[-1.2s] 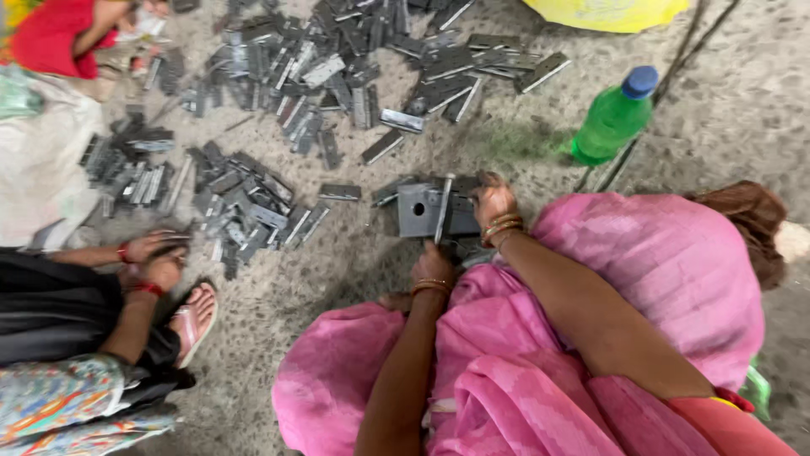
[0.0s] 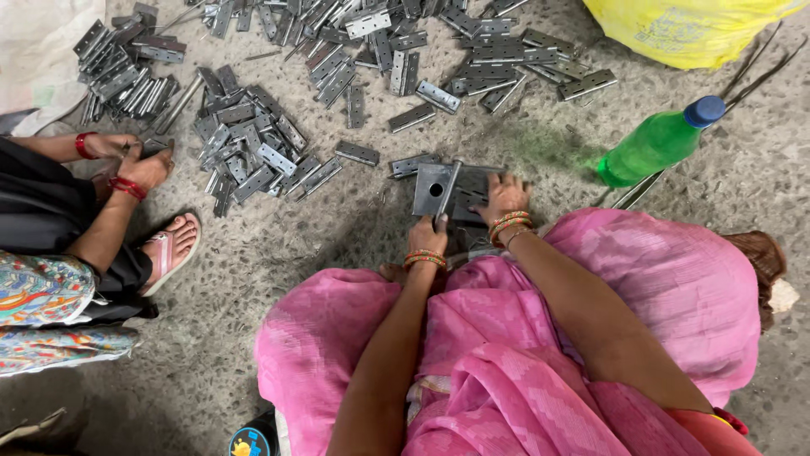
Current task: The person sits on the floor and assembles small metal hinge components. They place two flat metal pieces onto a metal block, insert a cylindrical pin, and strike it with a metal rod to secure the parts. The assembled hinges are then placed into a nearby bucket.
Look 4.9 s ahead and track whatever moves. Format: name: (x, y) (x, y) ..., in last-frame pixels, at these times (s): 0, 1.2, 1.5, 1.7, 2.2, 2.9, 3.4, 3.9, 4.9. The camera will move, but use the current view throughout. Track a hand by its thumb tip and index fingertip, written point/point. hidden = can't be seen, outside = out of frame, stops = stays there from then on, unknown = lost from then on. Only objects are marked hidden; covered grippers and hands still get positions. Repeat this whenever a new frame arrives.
metal rod: (447, 195) (448, 194) (441, 152) (481, 176) (366, 221) (362, 233) stops
steel hinge: (475, 196) (508, 168) (486, 179) (494, 181) (504, 177) (554, 161) (526, 151) (525, 158) (513, 162)
steel hinge: (414, 165) (414, 165) (414, 165) (414, 165) (414, 165) (414, 165) (412, 171) (402, 86) (492, 168)
left hand: (444, 212)/(433, 215) (443, 206)/(432, 214) (439, 200)/(431, 194) (461, 210)/(452, 202) (379, 214)/(382, 218) (401, 179)/(398, 169) (399, 182)/(394, 165) (390, 116)/(385, 116) (480, 195)/(471, 188)
right hand: (470, 207)/(493, 169) (495, 165)/(511, 148) (478, 176)/(486, 163) (481, 175)/(491, 162) (505, 153)/(508, 155) (556, 143)/(549, 138) (523, 138)/(520, 136) (518, 150)/(516, 145) (482, 174)/(498, 170)

